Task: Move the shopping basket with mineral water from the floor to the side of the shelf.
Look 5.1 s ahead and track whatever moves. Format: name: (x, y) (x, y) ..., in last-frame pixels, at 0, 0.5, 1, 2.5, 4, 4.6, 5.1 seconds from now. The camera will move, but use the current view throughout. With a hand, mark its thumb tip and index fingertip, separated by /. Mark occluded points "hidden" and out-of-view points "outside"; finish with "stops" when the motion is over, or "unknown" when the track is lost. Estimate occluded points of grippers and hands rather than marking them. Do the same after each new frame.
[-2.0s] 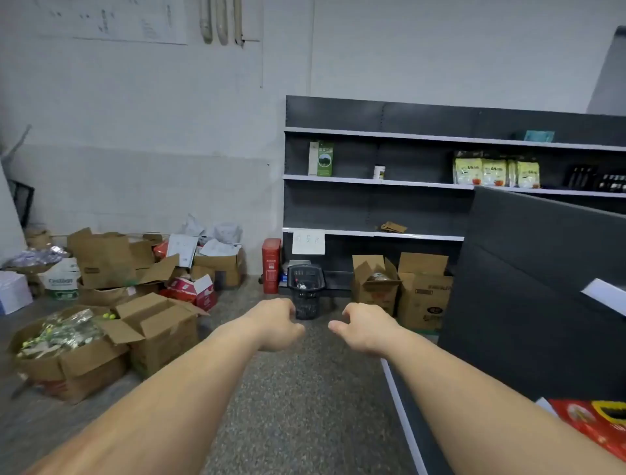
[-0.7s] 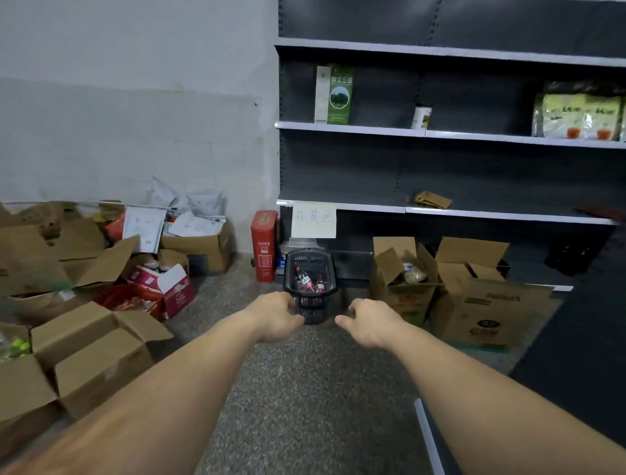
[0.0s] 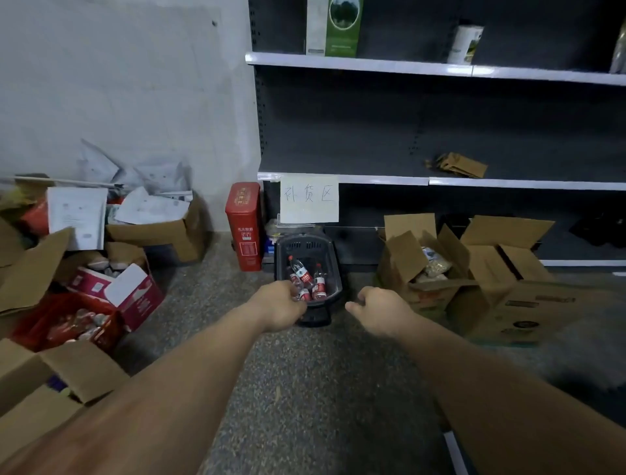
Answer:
black plastic shopping basket: (308, 276) (308, 276) (308, 276) (307, 284) (400, 427) outside outside
red-capped water bottle: (300, 271) (300, 271) (300, 271) (300, 271) (411, 400) outside outside
red-capped water bottle: hidden hidden (294, 256) (294, 256) (388, 402) outside outside
red-capped water bottle: hidden hidden (304, 290) (304, 290) (374, 449) outside outside
red-capped water bottle: (319, 281) (319, 281) (319, 281) (319, 281) (418, 455) outside outside
red-capped water bottle: hidden hidden hidden (294, 286) (359, 428) outside outside
red-capped water bottle: hidden hidden hidden (316, 298) outside outside outside
left hand: (305, 301)/(298, 294) (305, 245)/(300, 250) (296, 239)/(293, 243) (278, 270)/(273, 271) (364, 357)/(364, 358) outside outside
right hand: (346, 300)/(360, 301) (330, 245)/(338, 251) (325, 244)/(331, 249) (329, 272)/(338, 275) (460, 469)/outside outside unknown

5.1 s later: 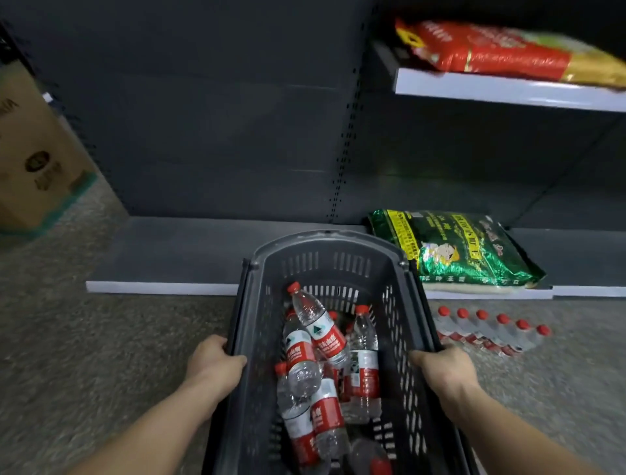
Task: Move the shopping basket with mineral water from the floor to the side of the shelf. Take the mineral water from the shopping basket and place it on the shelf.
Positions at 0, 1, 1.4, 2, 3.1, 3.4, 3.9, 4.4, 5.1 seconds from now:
black plastic shopping basket: (333, 362) (330, 379) (331, 374) (325, 344) stops
red-capped water bottle: (320, 326) (314, 339) (311, 335) (315, 336) (307, 330) (320, 321) (415, 109) hidden hidden
red-capped water bottle: (300, 355) (302, 360) (300, 354) (303, 355) (298, 358) (301, 326) (346, 130) hidden hidden
red-capped water bottle: (328, 411) (318, 394) (316, 392) (314, 385) stops
red-capped water bottle: (364, 364) (346, 362) (343, 359) stops
red-capped water bottle: (297, 418) (298, 403) stops
red-capped water bottle: (371, 458) (346, 432) (346, 426) stops
left hand: (243, 356)/(231, 345) (262, 360)/(258, 355) (262, 355)/(253, 348) (291, 321)/(278, 309) (312, 349)/(287, 327) (311, 332)/(286, 312) (391, 152)/(348, 124) unknown
right hand: (408, 355)/(417, 364) (377, 360)/(382, 367) (374, 356)/(378, 359) (366, 323)/(373, 323) (306, 338)/(309, 329) (309, 325)/(319, 312) (370, 162)/(376, 122) unknown

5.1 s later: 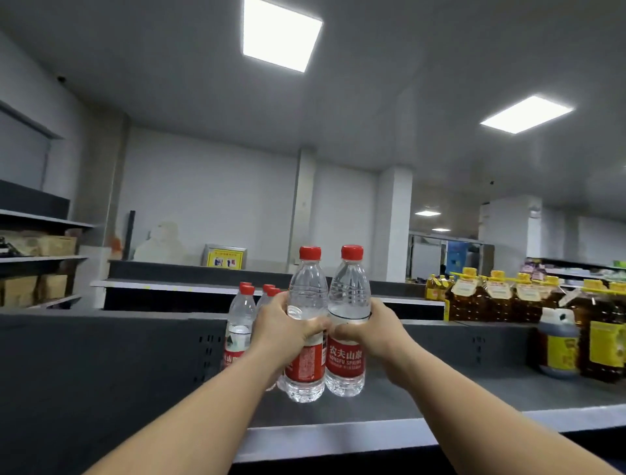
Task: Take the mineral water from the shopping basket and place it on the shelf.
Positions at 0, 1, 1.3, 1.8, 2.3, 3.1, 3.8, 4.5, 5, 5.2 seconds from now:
red-capped water bottle: (347, 323) (349, 339) (346, 343) stops
red-capped water bottle: (307, 325) (330, 336) (330, 336) (324, 337) (320, 339) stops
left hand: (335, 318)/(310, 297) (335, 335)/(318, 316) (339, 338)/(322, 327) (324, 352)/(323, 355) (296, 313)/(299, 330) outside unknown
right hand: (328, 335)/(335, 313) (335, 345)/(343, 332) (335, 361)/(342, 347) (338, 363)/(341, 353) (357, 340)/(353, 357) outside outside outside outside outside

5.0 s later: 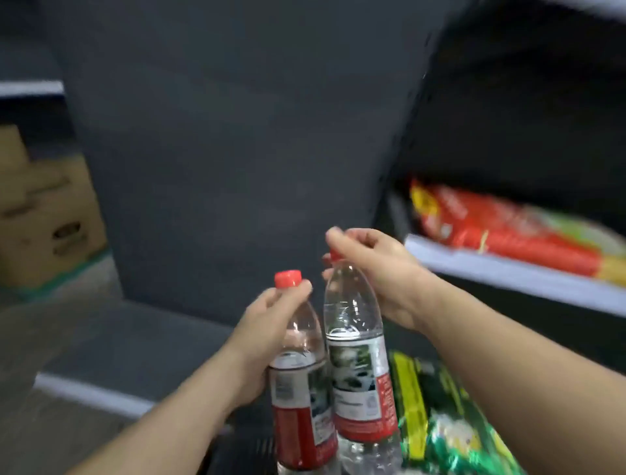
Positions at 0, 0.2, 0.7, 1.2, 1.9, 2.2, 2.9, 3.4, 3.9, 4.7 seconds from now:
red-capped water bottle: (300, 382) (379, 43) hidden hidden outside outside outside outside outside outside
red-capped water bottle: (358, 367) (444, 188) hidden hidden outside outside outside outside outside outside
left hand: (307, 283)/(310, 304) (391, 79)/(357, 147) unknown
right hand: (324, 245)/(338, 248) (370, 186)/(374, 170) unknown

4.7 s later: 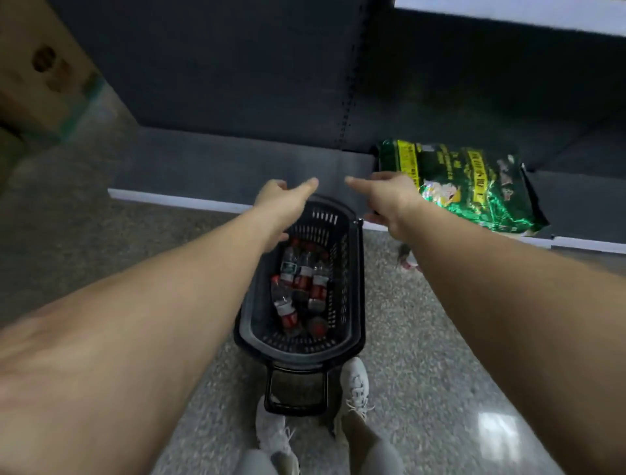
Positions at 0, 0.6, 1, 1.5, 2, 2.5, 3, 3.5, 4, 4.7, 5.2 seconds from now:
red-capped water bottle: (286, 307) (286, 307) (285, 302) (292, 302) (279, 268) (252, 31) hidden hidden hidden hidden hidden
red-capped water bottle: (317, 326) (317, 326) (316, 328) (315, 303) (308, 264) (371, 70) hidden hidden hidden hidden hidden
left hand: (317, 175)/(289, 182) (295, 279)/(284, 283) (294, 286)/(281, 288) (303, 305)/(287, 303) (289, 265)/(297, 272) (263, 7)/(345, 76) unknown
right hand: (343, 176)/(365, 178) (302, 291)/(309, 290) (300, 338)/(308, 323) (309, 304)/(312, 297) (316, 264)/(314, 250) outside unknown

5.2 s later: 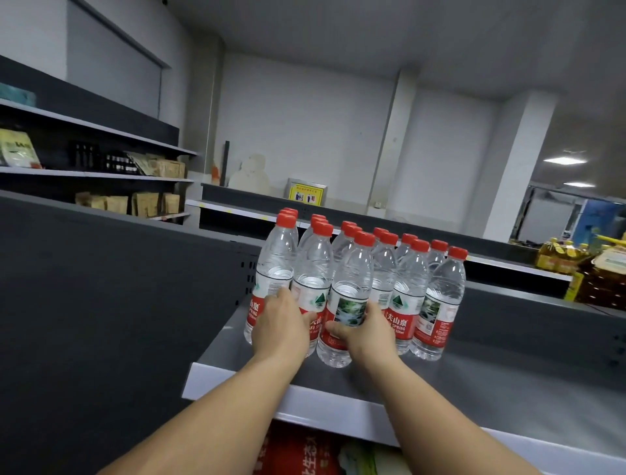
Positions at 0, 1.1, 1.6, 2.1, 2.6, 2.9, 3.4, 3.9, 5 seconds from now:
red-capped water bottle: outside outside outside outside outside outside outside hidden (278, 271)
red-capped water bottle: outside outside outside outside outside outside outside hidden (423, 299)
left hand: (313, 307)/(290, 303) outside outside outside outside outside outside unknown
right hand: (323, 325)/(348, 310) outside outside outside outside outside outside unknown

